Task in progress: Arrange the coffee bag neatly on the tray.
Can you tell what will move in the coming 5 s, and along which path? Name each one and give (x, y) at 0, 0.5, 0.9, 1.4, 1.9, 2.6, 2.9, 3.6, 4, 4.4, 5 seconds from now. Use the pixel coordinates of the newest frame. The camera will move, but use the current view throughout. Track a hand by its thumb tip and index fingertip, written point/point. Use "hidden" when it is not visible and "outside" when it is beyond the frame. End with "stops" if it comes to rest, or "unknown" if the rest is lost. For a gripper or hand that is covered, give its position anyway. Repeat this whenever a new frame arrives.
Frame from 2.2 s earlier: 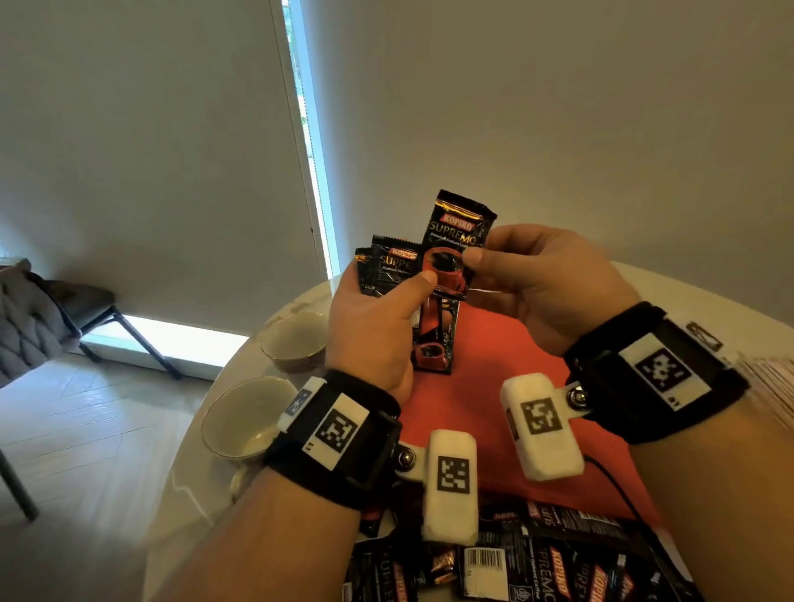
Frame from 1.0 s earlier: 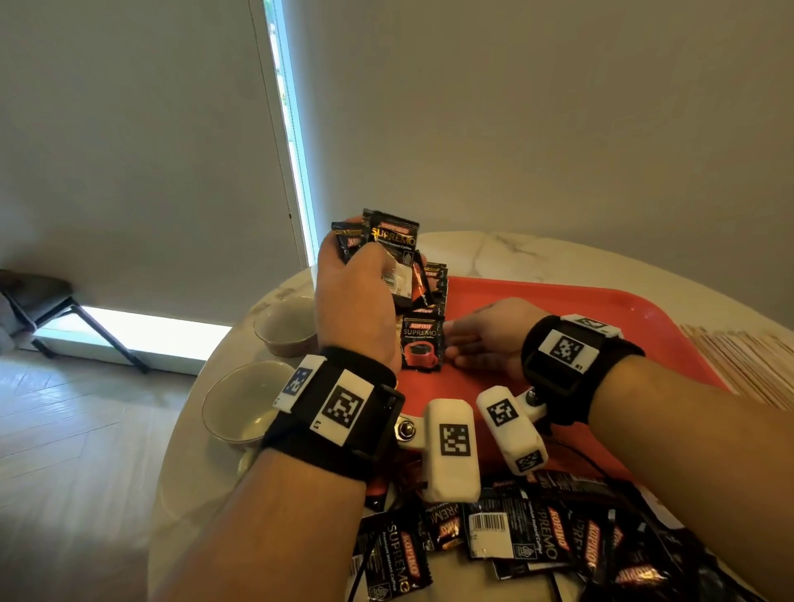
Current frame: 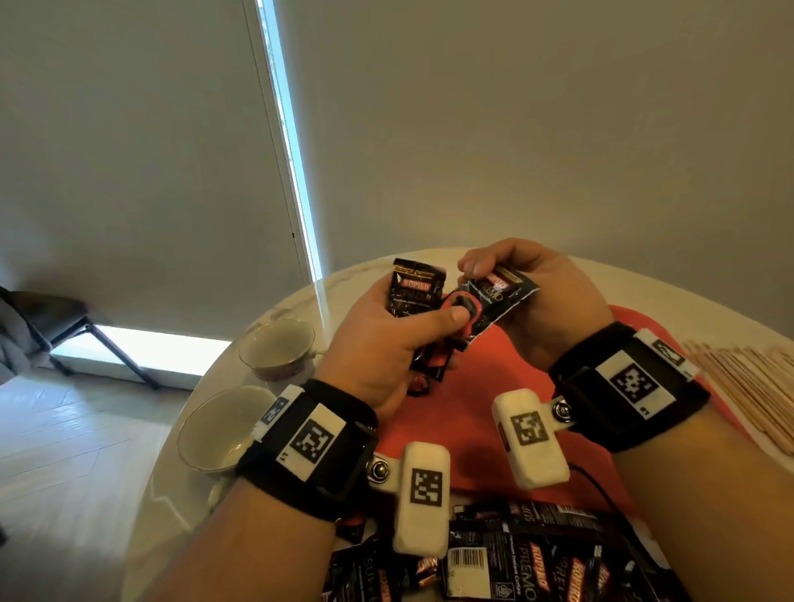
black coffee sachet: (489, 299) (467, 293) (436, 268) (415, 380) (403, 380) (408, 387) (408, 387) (408, 387) hidden hidden hidden
black coffee sachet: (432, 355) (434, 351) (418, 339) (368, 270) (369, 271) (434, 296) (453, 275) (426, 310) (413, 391) (405, 394) (397, 411)
black coffee sachet: (416, 289) (410, 289) (377, 280) (315, 248) (313, 250) (373, 278) (381, 276) (361, 268) (329, 252) (327, 253) (403, 270)
left hand: (460, 315)/(441, 287) (465, 323)/(440, 280) (439, 300)/(407, 269) (366, 278)/(331, 233) (370, 266)/(339, 239) (426, 284)/(407, 275) (433, 287)/(416, 277) (418, 274)/(397, 270) (369, 248)/(363, 255) (365, 247)/(358, 252) (411, 269)/(412, 267)
right hand: (477, 287)/(477, 275) (476, 250)/(477, 265) (454, 288)/(451, 275) (445, 386)/(447, 382) (428, 382)/(431, 382) (456, 297)/(451, 298) (477, 270)/(480, 272) (448, 305)/(448, 297) (442, 397)/(443, 391) (429, 402)/(432, 391) (446, 256)/(435, 292)

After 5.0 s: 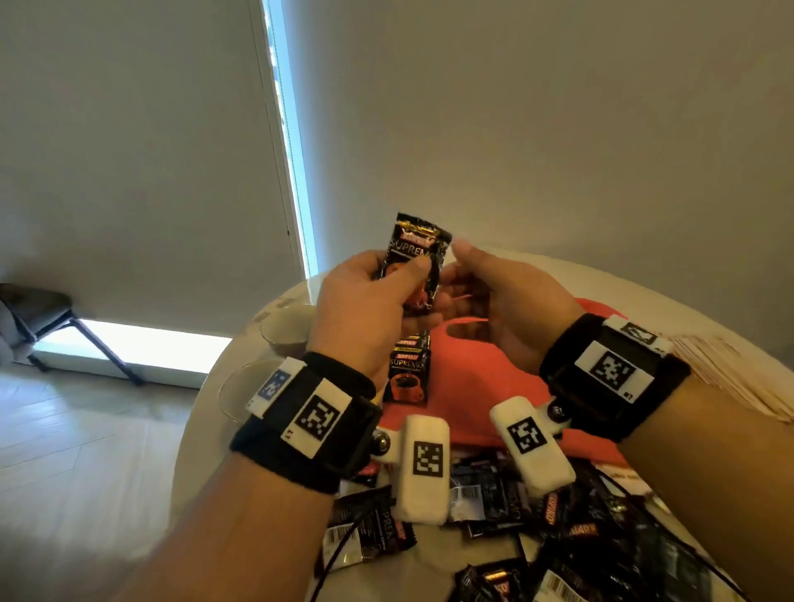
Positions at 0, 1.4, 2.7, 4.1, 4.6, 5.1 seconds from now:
black coffee sachet: (416, 258) (407, 390) stops
bunch of black coffee sachets: hidden hidden (446, 542) (451, 379) (447, 394) (455, 336)
black coffee sachet: hidden (366, 529) outside (349, 488) (357, 513) (357, 445)
black coffee sachet: hidden (415, 480) hidden (407, 496) (401, 481) (401, 481)
left hand: (421, 258)/(421, 257) (388, 396)/(387, 363) outside/(371, 498) (371, 513)/(358, 507) (369, 534)/(352, 469) (372, 470)/(379, 444)
right hand: (449, 248)/(439, 278) (424, 382)/(430, 385) outside/(421, 486) (457, 380)/(462, 379) (455, 410)/(455, 409) (461, 362)/(449, 350)

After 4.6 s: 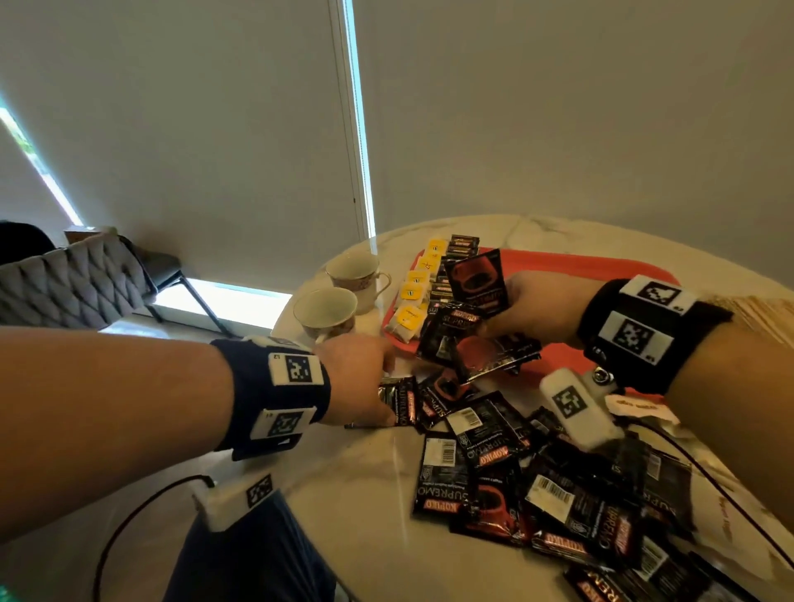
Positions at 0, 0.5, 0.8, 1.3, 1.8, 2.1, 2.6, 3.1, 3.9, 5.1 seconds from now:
bunch of black coffee sachets: (471, 318) (481, 269) (461, 269) (478, 282) (477, 280) (485, 223) (447, 241) (429, 231) (424, 218) (388, 202)
black coffee sachet: (392, 403) (393, 348) (401, 295) (414, 201) (457, 188) hidden hidden hidden hidden hidden
black coffee sachet: hidden hidden hidden hidden hidden (490, 207) (465, 219) (482, 223) (477, 208) (442, 324)
black coffee sachet: hidden hidden hidden hidden hidden hidden hidden hidden (436, 197) (402, 183)
left hand: (400, 417)/(391, 375) (404, 366)/(411, 351) (435, 207)/(436, 245) (453, 194)/(446, 195) (467, 193)/(487, 175) (496, 186)/(490, 214) (460, 226)/(462, 210) (453, 228)/(451, 210) (455, 220)/(457, 218) (418, 205)/(413, 205)
right hand: (478, 332)/(477, 330) (484, 291)/(476, 281) (467, 286)/(453, 274) (468, 275)/(463, 271) (474, 266)/(463, 263) (507, 197)/(498, 199) (466, 232)/(479, 217) (496, 224)/(496, 217) (485, 221)/(473, 212) (462, 325)/(463, 333)

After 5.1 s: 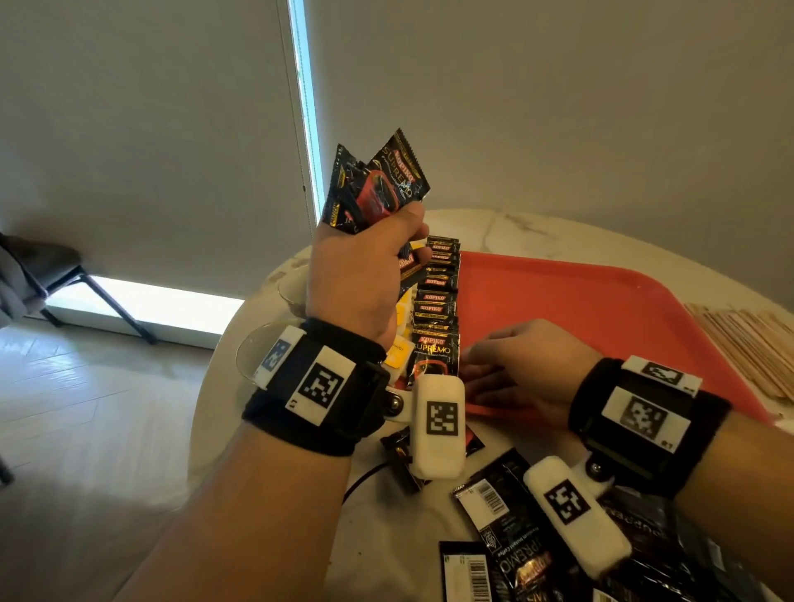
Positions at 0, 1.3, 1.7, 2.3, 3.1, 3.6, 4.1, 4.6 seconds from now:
bunch of black coffee sachets: (370, 205) (366, 217) (371, 217) (404, 233) (428, 287) (420, 278) (421, 286) (424, 285)
black coffee sachet: (390, 180) (383, 201) (390, 204) (427, 214) (465, 217) (499, 253) (476, 255) (472, 256)
left hand: (412, 212)/(402, 209) (413, 224)/(401, 224) (416, 228)/(404, 225) (448, 240)/(445, 240) (467, 249)/(458, 253) (431, 248)/(434, 243) (428, 246)/(429, 237) (432, 247)/(433, 237)
right hand: (461, 361)/(461, 369) (477, 232)/(469, 259) (478, 217)/(467, 247) (476, 198)/(454, 220) (494, 193)/(464, 216) (508, 269)/(511, 266) (487, 263)/(494, 264) (491, 260)/(492, 267)

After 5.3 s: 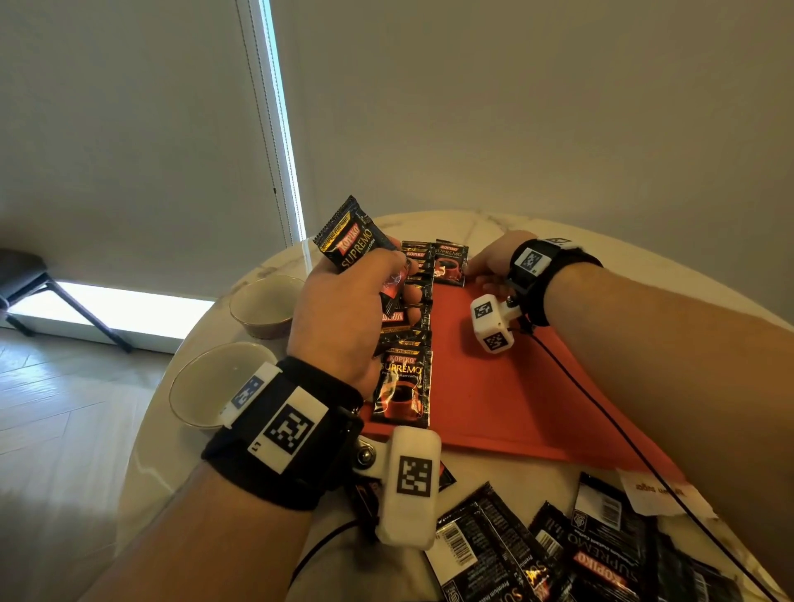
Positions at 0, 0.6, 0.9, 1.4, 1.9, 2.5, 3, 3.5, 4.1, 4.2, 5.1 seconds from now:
bunch of black coffee sachets: (392, 298) (411, 325) (398, 289) (375, 288) (376, 291) (386, 290) (400, 306) (412, 317) (399, 311) (398, 311) (388, 306)
black coffee sachet: (355, 241) (437, 271) (452, 247) (463, 207) (455, 268) (453, 273) (453, 273) (453, 273) (453, 273) (453, 273) hidden
black coffee sachet: hidden hidden (390, 264) (356, 258) (356, 256) (375, 261) (435, 253) (475, 248) (441, 231) (462, 208) (453, 278)
left hand: (398, 259)/(398, 250) (461, 285)/(448, 276) (451, 276)/(422, 241) (395, 265)/(382, 245) (377, 269)/(378, 243) (395, 270)/(387, 246) (418, 272)/(404, 237) (452, 281)/(436, 246) (426, 266)/(409, 244) (423, 264)/(406, 246) (411, 279)/(392, 238)
right hand: (468, 276)/(474, 277) (435, 239)/(439, 245) (463, 205)/(454, 224) (465, 237)/(464, 224) (470, 281)/(471, 280) (472, 264)/(475, 269) (461, 242)/(470, 232) (485, 190)/(481, 187) (445, 248)/(432, 232) (465, 228)/(463, 215) (465, 286)/(471, 284)

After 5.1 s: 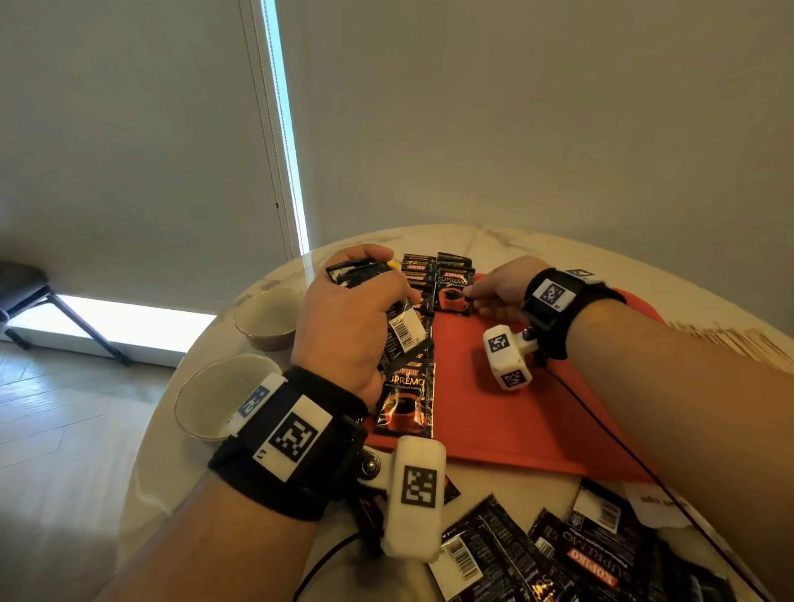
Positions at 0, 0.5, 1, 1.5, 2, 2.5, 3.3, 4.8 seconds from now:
bunch of black coffee sachets: (392, 318) (395, 321) (396, 312) (380, 289) (396, 298) (380, 307) (378, 308) (405, 290)
black coffee sachet: hidden hidden (417, 318) (447, 258) (457, 276) (467, 248) (454, 297) hidden
left hand: (415, 291)/(395, 251) (398, 291)/(395, 257) (407, 267)/(396, 252) (430, 272)/(396, 241) (435, 298)/(423, 259) (400, 271)/(387, 249) (387, 282)/(383, 248) (397, 258)/(400, 254)
right hand: (466, 298)/(472, 296) (481, 281)/(482, 283) (424, 311)/(426, 296) (451, 293)/(434, 249) (470, 232)/(458, 243) (480, 267)/(486, 252) (467, 306)/(472, 305) (419, 304)/(440, 294)

